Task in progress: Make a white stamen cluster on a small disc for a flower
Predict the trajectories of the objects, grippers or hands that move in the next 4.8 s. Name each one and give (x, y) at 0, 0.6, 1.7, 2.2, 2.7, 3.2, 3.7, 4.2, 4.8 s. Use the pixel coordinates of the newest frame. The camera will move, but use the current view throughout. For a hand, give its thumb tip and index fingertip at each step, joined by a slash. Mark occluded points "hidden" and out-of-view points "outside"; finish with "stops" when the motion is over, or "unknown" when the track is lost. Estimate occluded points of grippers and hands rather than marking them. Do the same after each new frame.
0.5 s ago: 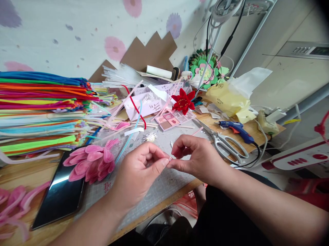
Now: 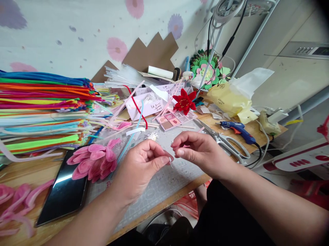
white paper strip: (169, 156) (166, 155) (156, 144) (157, 144) (161, 149) (170, 157) (168, 157) (170, 161) (160, 160)
left hand: (170, 156)/(165, 157) (167, 152)/(159, 153) (155, 142)/(150, 142) (159, 144)/(153, 141) (161, 147)/(157, 143) (169, 157)/(166, 152) (165, 158)/(166, 157) (170, 160)/(167, 157) (172, 160)/(165, 156)
right hand: (173, 154)/(174, 150) (184, 141)/(184, 147) (216, 163)/(213, 175) (206, 177)/(214, 172) (205, 182)/(204, 184) (169, 159)/(174, 160) (170, 158)/(172, 160) (168, 161)/(173, 161) (172, 159)/(175, 159)

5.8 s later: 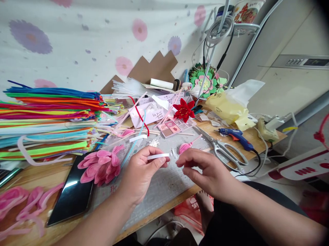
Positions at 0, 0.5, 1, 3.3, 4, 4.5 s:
white paper strip: (158, 156) (159, 154) (163, 160) (161, 158) (164, 160) (165, 159)
silver scissors: (217, 145) (217, 145) (217, 145) (199, 201) (195, 204) (196, 203)
left hand: (166, 157)/(164, 156) (167, 161)/(166, 156) (160, 153)/(164, 153) (162, 155)/(161, 161) (165, 159)/(162, 164) (166, 159)/(163, 164)
right hand: (184, 170)/(178, 169) (171, 160)/(167, 160) (179, 163)/(167, 161) (211, 241)/(195, 201) (201, 234)/(189, 205) (196, 228)/(190, 211)

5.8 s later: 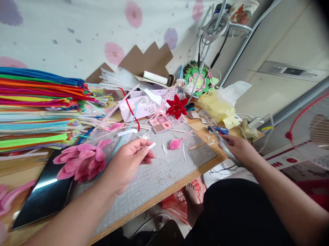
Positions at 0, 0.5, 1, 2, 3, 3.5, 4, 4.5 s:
white paper strip: (152, 146) (156, 152) (157, 152) (156, 158) (158, 157) (159, 158) (157, 159) (155, 151)
silver scissors: (222, 141) (203, 140) stops
blue hot glue gun: (221, 131) (221, 131) (224, 130) (189, 149) (200, 149) (197, 154) (197, 155) (241, 124)
left hand: (150, 147)/(151, 146) (156, 152)/(154, 154) (156, 151)/(154, 158) (154, 157)/(152, 163) (154, 158)/(153, 163) (155, 159)/(153, 165) (155, 159)/(152, 164) (151, 150)/(150, 155)
right hand: (216, 142)/(216, 139) (204, 145)/(206, 141) (224, 136)/(229, 137) (193, 169)/(195, 165) (199, 164)/(200, 162) (195, 166)/(198, 169) (195, 166)/(198, 167) (229, 129)/(233, 133)

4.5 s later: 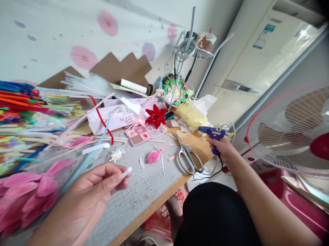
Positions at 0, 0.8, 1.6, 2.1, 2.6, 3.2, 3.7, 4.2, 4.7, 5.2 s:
white paper strip: (127, 172) (121, 163) (108, 154) (114, 159) (110, 155) (118, 160) (118, 164) (123, 171) (129, 184) (129, 185)
blue hot glue gun: (212, 133) (196, 139) (194, 145) stops
small white paper sliver: (142, 163) (142, 163) (142, 163) (139, 162) (133, 164) (138, 158) (132, 166) (126, 177) (129, 189) (129, 187)
left hand: (122, 172)/(121, 177) (121, 166)/(118, 170) (108, 158)/(106, 162) (115, 160)/(112, 167) (110, 157)/(108, 163) (115, 163)/(115, 169) (118, 165)/(117, 171) (121, 172)/(121, 179) (127, 182)/(122, 191) (128, 183)/(124, 193)
right hand: (204, 137)/(207, 141) (197, 139)/(197, 140) (144, 169)/(147, 167) (141, 161)/(141, 165) (135, 161)/(136, 166) (144, 154)/(147, 160) (138, 162)/(138, 168) (135, 163)/(133, 168) (131, 183)/(132, 181) (126, 191)/(132, 182)

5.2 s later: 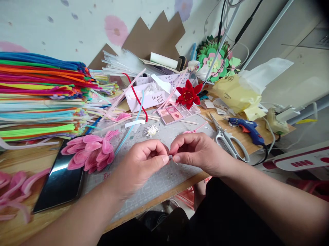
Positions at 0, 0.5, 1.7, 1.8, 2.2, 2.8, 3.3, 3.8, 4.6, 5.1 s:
left hand: (168, 155)/(165, 163) (169, 157)/(169, 166) (166, 154)/(167, 163) (166, 154)/(169, 163) (167, 155)/(171, 165) (167, 158)/(171, 167) (167, 154)/(170, 161) (167, 156)/(171, 162) (170, 154)/(170, 164) (168, 151)/(164, 158)
right hand: (169, 162)/(172, 156) (171, 155)/(174, 156) (174, 153)/(171, 155) (173, 154)/(172, 155) (176, 154)/(176, 158) (174, 156)/(178, 158) (176, 151)/(173, 154) (174, 152)/(172, 156) (172, 155)/(174, 160) (219, 132)/(214, 133)

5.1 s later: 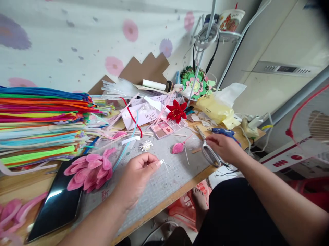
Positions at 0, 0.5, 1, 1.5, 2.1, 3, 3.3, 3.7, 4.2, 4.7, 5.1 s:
white paper strip: (161, 162) (153, 155) (152, 156) (154, 158) (154, 158) (150, 149) (150, 150) (143, 148) (144, 146) (134, 144) (129, 141)
silver scissors: (207, 146) (213, 140) (188, 193) (184, 192) (184, 192) (210, 143) (199, 141) stops
left hand: (160, 161)/(158, 168) (154, 154)/(152, 162) (152, 154)/(151, 160) (157, 156)/(155, 161) (155, 156)/(153, 161) (152, 149)/(150, 155) (152, 149)/(151, 155) (146, 146)/(145, 150) (145, 146)/(144, 150) (135, 142)/(135, 145) (130, 140)/(129, 143)
right hand: (202, 142)/(200, 143) (216, 145)/(218, 137) (196, 216)/(182, 202) (189, 217)/(177, 202) (192, 218)/(179, 210) (209, 145)/(212, 141) (186, 154)/(178, 152) (160, 165)/(158, 170) (163, 154)/(157, 156) (158, 156)/(155, 158) (172, 155)/(169, 152)

